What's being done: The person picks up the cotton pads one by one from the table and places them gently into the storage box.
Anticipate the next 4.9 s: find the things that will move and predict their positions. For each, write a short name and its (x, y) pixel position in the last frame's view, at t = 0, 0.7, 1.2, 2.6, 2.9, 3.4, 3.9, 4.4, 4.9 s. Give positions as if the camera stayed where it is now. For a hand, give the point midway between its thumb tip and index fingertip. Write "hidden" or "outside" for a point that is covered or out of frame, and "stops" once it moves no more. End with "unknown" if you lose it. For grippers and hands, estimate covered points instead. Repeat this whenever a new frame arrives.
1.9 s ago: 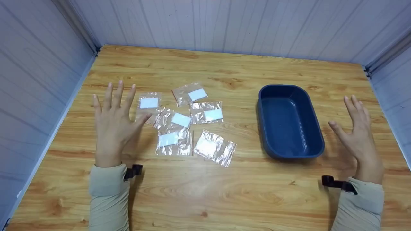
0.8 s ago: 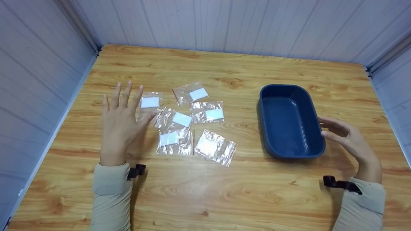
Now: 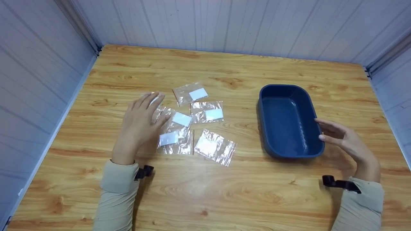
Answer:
cotton pad in clear zip bag: (215, 148) (215, 148) (215, 148) (218, 150) (218, 149) (222, 148) (221, 147) (223, 141) (230, 135)
left hand: (164, 105) (195, 120) (210, 131) (221, 150) (222, 150) (223, 153) (223, 154) (225, 146) (233, 139)

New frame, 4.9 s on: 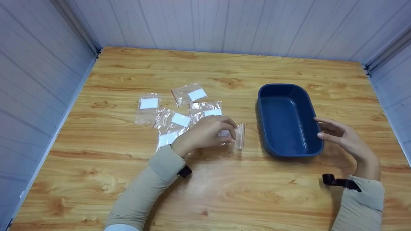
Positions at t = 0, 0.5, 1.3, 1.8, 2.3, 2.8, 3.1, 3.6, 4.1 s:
cotton pad in clear zip bag: (229, 135) (241, 129) (271, 128) (288, 131) (300, 137) (299, 137) (298, 138) (294, 137) (287, 137)
left hand: (232, 139) (245, 135) (273, 135) (290, 137) (302, 142) (299, 143) (298, 143) (297, 142) (293, 141)

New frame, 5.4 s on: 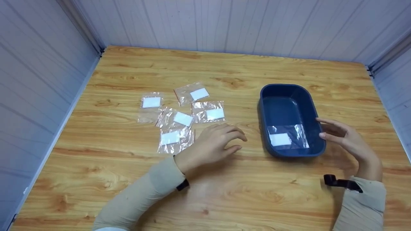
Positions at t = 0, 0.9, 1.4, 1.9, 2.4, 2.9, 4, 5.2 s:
cotton pad in clear zip bag: (175, 141) (175, 141) (175, 141) (175, 141) (184, 143) (184, 142) (180, 144) (203, 141)
left hand: (242, 142) (206, 148) (195, 151) (189, 150) (188, 148) (190, 148) (195, 149) (214, 138)

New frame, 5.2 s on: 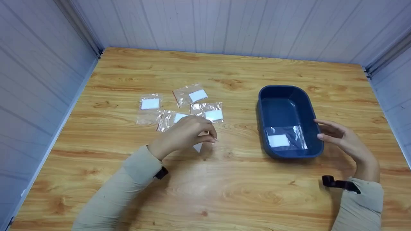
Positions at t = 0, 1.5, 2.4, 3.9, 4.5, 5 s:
cotton pad in clear zip bag: (201, 144) (257, 130) (281, 121) (287, 123) (282, 125) (277, 122)
left hand: (213, 140) (259, 116) (284, 106) (288, 109) (284, 111) (282, 105)

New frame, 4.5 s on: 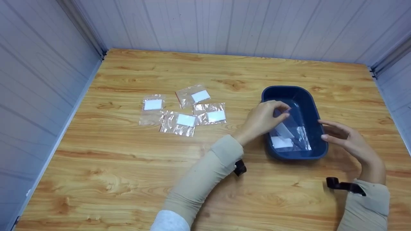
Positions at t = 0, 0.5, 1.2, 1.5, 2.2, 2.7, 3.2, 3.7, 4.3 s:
cotton pad in clear zip bag: (285, 126) (281, 123) (272, 123) stops
left hand: (288, 111) (285, 106) (275, 109) (265, 110) (245, 112) (230, 112) (215, 114) (198, 115) (181, 117)

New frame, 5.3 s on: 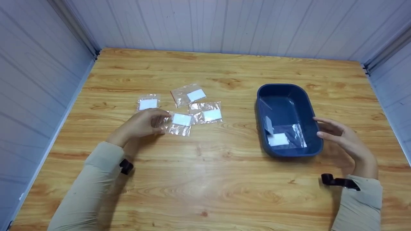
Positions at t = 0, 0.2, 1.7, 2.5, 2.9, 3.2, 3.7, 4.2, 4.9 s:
cotton pad in clear zip bag: (175, 123) (176, 123) (177, 121) (177, 120) (178, 120) (181, 119) (191, 118) (200, 120) (219, 120)
left hand: (165, 123) (166, 123) (169, 123) (167, 118) (169, 118) (173, 117) (180, 116) (193, 116) (213, 116)

